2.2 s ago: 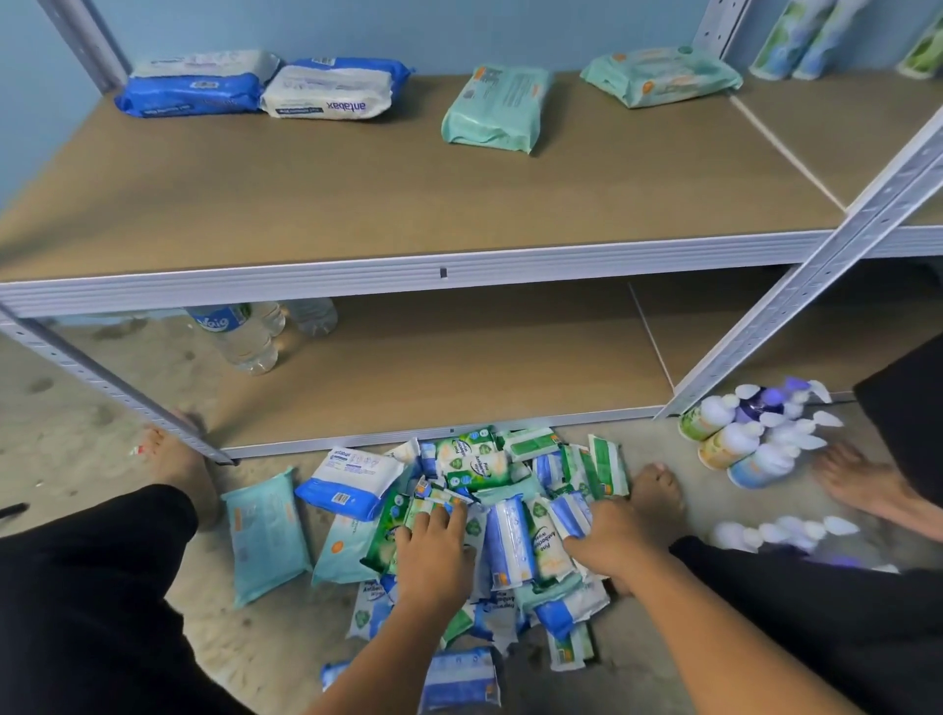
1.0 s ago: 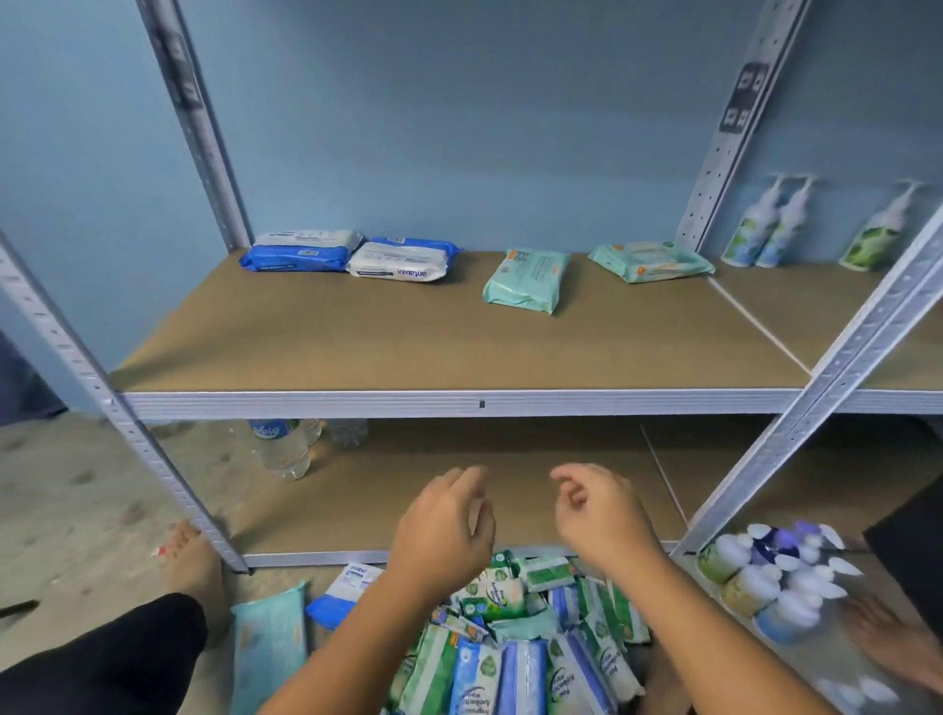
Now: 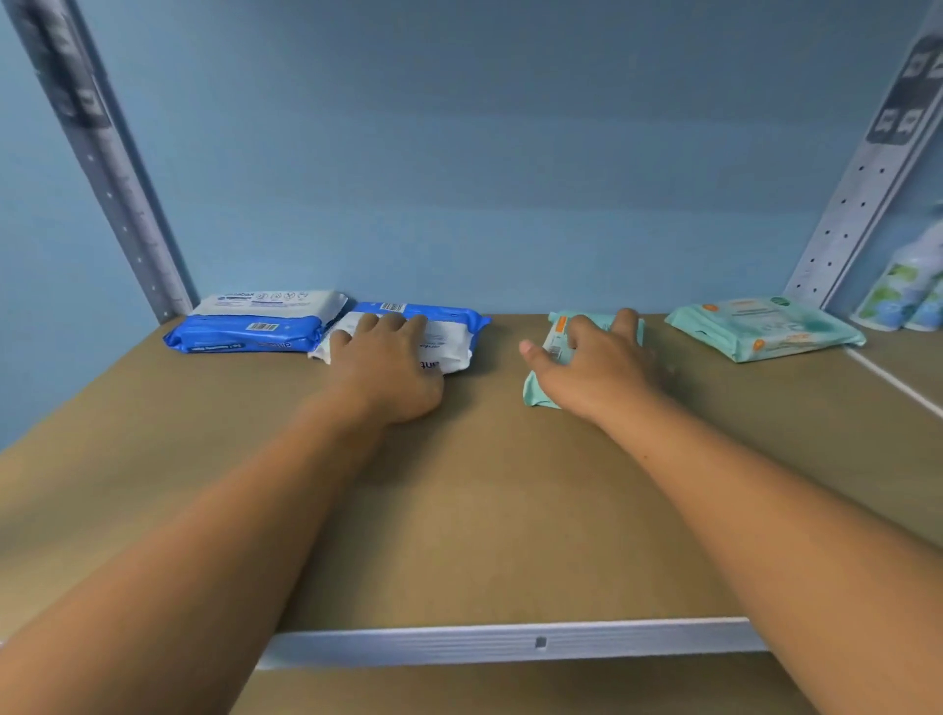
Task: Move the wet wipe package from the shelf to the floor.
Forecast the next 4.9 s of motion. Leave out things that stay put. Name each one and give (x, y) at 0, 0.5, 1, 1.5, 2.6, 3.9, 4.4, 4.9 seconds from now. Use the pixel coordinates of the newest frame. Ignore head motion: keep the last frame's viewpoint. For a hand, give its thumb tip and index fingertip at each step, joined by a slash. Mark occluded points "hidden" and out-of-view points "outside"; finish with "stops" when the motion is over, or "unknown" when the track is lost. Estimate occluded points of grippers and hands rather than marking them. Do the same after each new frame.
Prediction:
blue and white Antabax wipe pack: (408, 338) (423, 411) outside outside outside hidden hidden hidden
blue and white Antabax wipe pack: (256, 321) (256, 321) (256, 321) (256, 321) (256, 321) (256, 321) (257, 321) (361, 353)
mint green wipe pack: (582, 358) (604, 432) outside outside outside hidden hidden hidden
left hand: (435, 363)/(421, 326) (445, 439)/(414, 372) outside/(326, 701) outside outside (230, 540)/(268, 494) (295, 343)/(270, 306) (453, 371)/(425, 329)
right hand: (528, 343)/(568, 348) (556, 463)/(576, 378) outside/(635, 675) outside outside (373, 508)/(377, 451) (404, 385)/(404, 358) (556, 371)/(558, 338)

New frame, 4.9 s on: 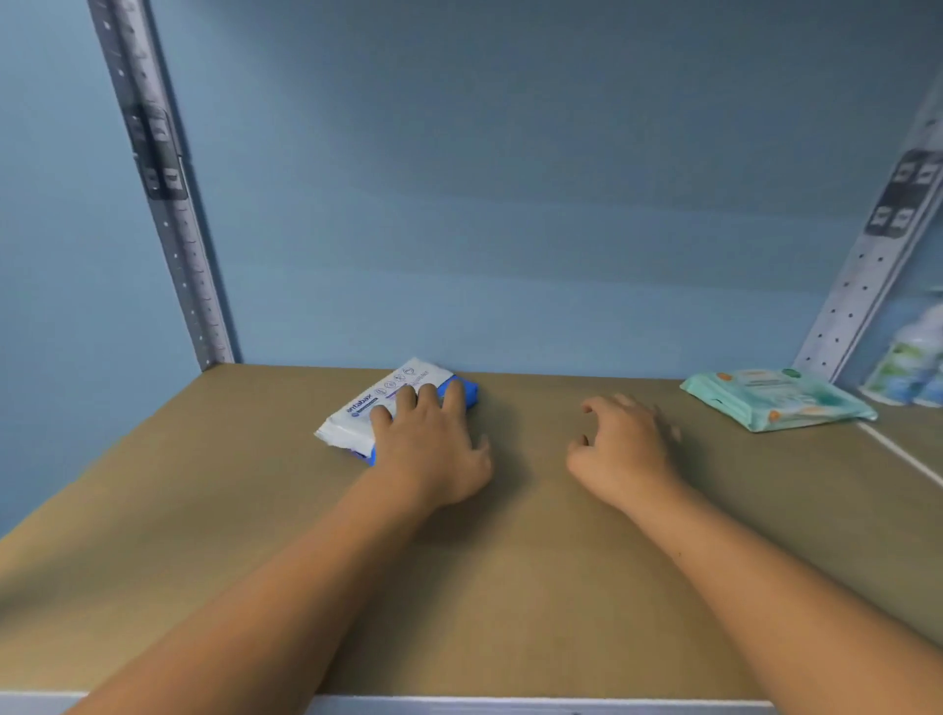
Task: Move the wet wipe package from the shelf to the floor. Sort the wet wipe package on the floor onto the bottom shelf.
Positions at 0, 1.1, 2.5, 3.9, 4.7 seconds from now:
blue and white Antabax wipe pack: (395, 410) (539, 409) outside outside outside
mint green wipe pack: (778, 398) (682, 457) outside outside outside
left hand: (483, 432)/(457, 390) (565, 433)/(509, 387) outside outside outside
right hand: (581, 436)/(582, 403) (641, 459)/(692, 412) outside outside outside

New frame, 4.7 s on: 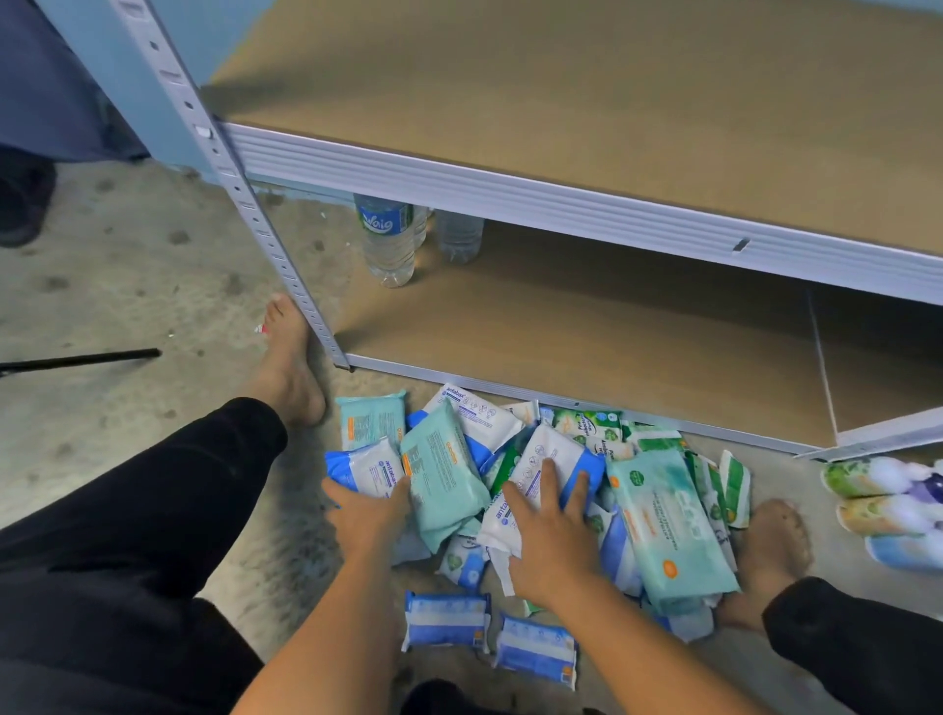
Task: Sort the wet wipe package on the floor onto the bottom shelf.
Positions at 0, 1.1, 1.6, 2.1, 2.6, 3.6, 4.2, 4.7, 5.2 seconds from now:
blue and white Antabax wipe pack: (373, 484) (444, 487) (490, 484) (499, 505) (501, 502) (471, 344) (475, 298) (476, 291) (476, 289)
blue and white Antabax wipe pack: (542, 494) (631, 536) (602, 519) (611, 518) (605, 511) (582, 371) (573, 323) (571, 312) (570, 307)
left hand: (411, 481)/(332, 482) (454, 438)/(382, 447) (493, 502)/(524, 467) (474, 542)/(496, 485) (470, 525)/(499, 450) (463, 373)/(477, 338) (491, 321)/(489, 293) (492, 313)/(489, 284) (498, 326)/(492, 291)
right hand: (519, 552)/(508, 477) (652, 529)/(630, 522) (640, 513)/(648, 521) (634, 541)/(677, 493) (588, 549)/(625, 467) (573, 403)/(569, 362) (562, 341)/(548, 310) (557, 328)/(547, 297) (572, 361)/(566, 326)

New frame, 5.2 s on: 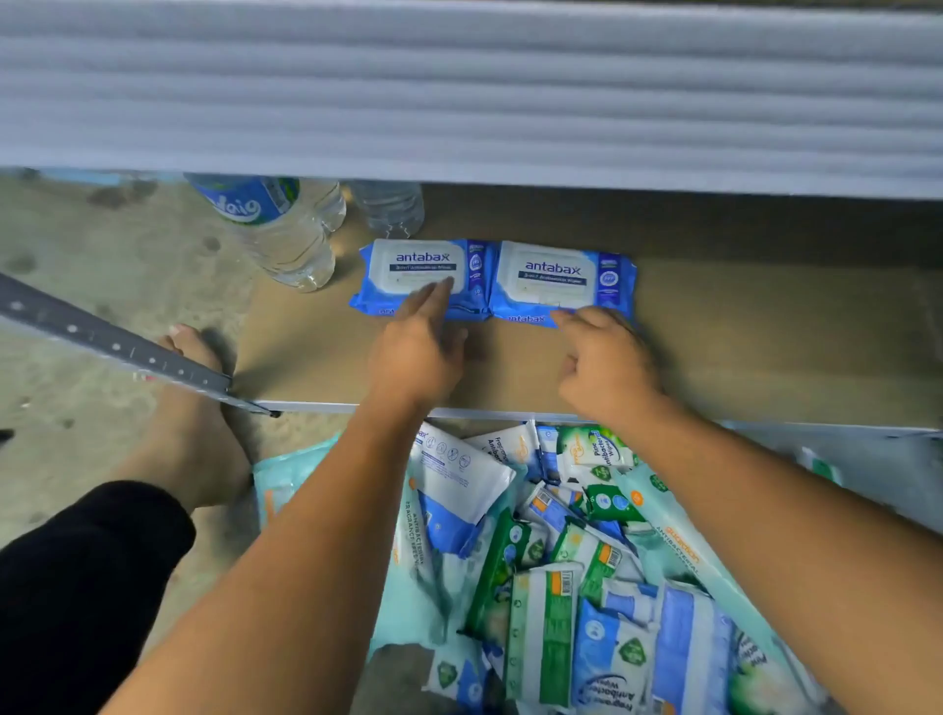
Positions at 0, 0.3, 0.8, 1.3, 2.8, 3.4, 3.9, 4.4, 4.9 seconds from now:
mint green wipe pack: (408, 568) (399, 563) (384, 555) (387, 597) (585, 702) (595, 657) (677, 591) (819, 388) (787, 351)
mint green wipe pack: (693, 553) (697, 537) (705, 510) (721, 525) (717, 653) (720, 681) (855, 577) outside (910, 388)
left hand: (460, 331)/(444, 280) (451, 445)/(425, 397) (437, 554)/(370, 529) (430, 567)/(339, 524) (527, 643)/(530, 567) (612, 675)/(515, 528) (655, 641)/(571, 476) (749, 437)/(758, 331) (760, 394)/(772, 344)
right hand: (574, 368)/(559, 313) (636, 466)/(641, 401) (667, 557)/(723, 479) (682, 575)/(748, 489) (724, 627)/(787, 596) outside/(708, 558) (899, 665)/(885, 499) (942, 466)/outside (857, 442)/(861, 362)

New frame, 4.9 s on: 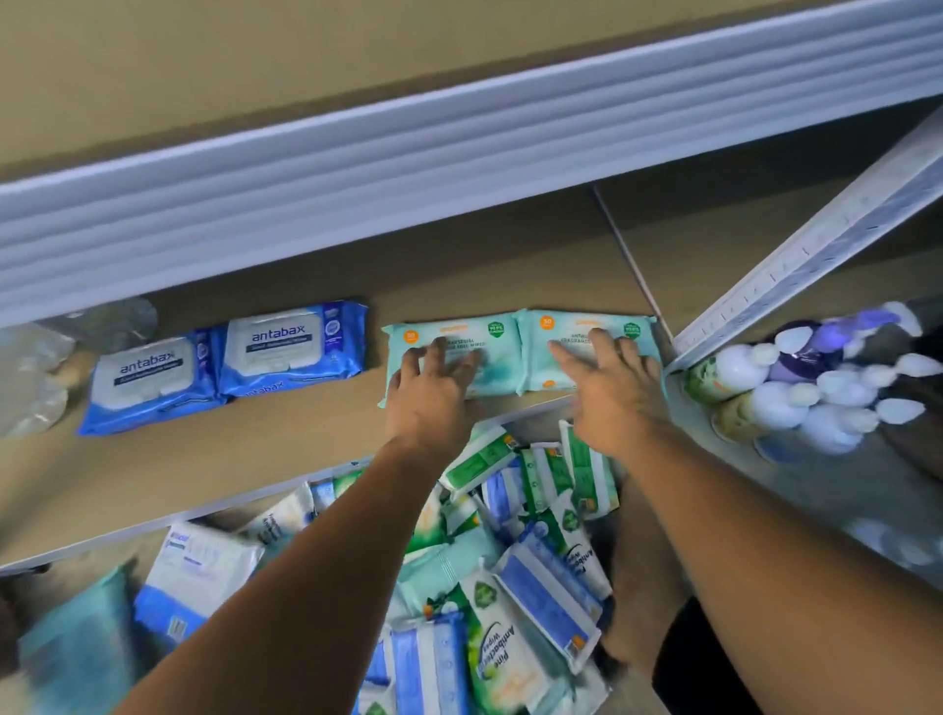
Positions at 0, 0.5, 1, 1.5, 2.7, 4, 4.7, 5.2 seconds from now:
mint green wipe pack: (454, 357) (457, 328) (457, 306) (457, 302) (443, 328) stops
mint green wipe pack: (589, 349) (589, 307) (581, 282) (582, 276) (569, 302) stops
mint green wipe pack: hidden hidden hidden hidden outside outside outside (305, 701)
mint green wipe pack: (449, 570) (449, 570) (449, 570) (449, 570) (424, 585) (411, 583) (412, 699) (480, 660)
left hand: (480, 393)/(479, 344) (481, 357)/(478, 318) (481, 333)/(475, 293) (476, 341)/(461, 284) (177, 712)/(177, 646) outside/(175, 697) outside outside/(255, 644)
right hand: (578, 407)/(557, 336) (568, 340)/(547, 298) (558, 307)/(537, 273) (572, 330)/(542, 269) (404, 621)/(454, 565) (364, 612)/(424, 529) (465, 703)/(448, 610) outside/(535, 593)

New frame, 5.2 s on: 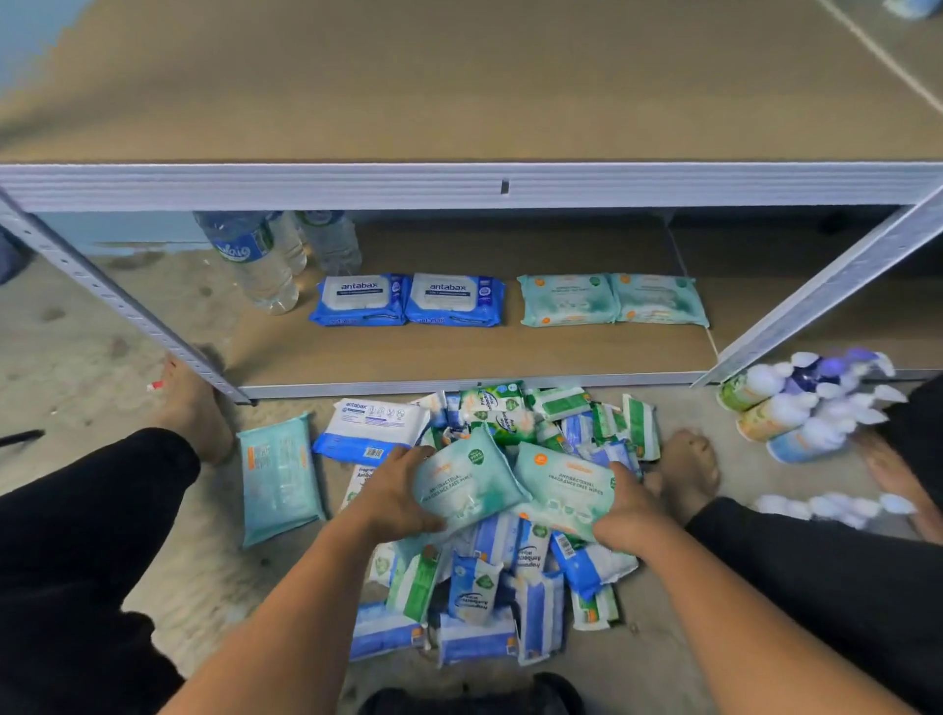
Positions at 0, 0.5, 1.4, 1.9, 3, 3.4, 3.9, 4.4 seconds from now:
mint green wipe pack: (460, 486) (469, 482) (537, 355) (576, 288) stops
mint green wipe pack: (570, 491) (552, 488) (664, 348) (675, 281) (670, 291) stops
left hand: (446, 526)/(430, 451) (474, 532)/(444, 435) (534, 396)/(521, 319) (571, 317)/(574, 261) (576, 312)/(584, 278) (547, 337)/(551, 298) (378, 482)/(373, 456) (355, 487)/(340, 443)
right hand: (598, 533)/(606, 471) (545, 526)/(575, 454) (661, 374)/(673, 321) (677, 304)/(681, 247) (673, 305)/(648, 266) (643, 316)/(654, 261) (546, 413)/(542, 366) (497, 476)/(489, 429)

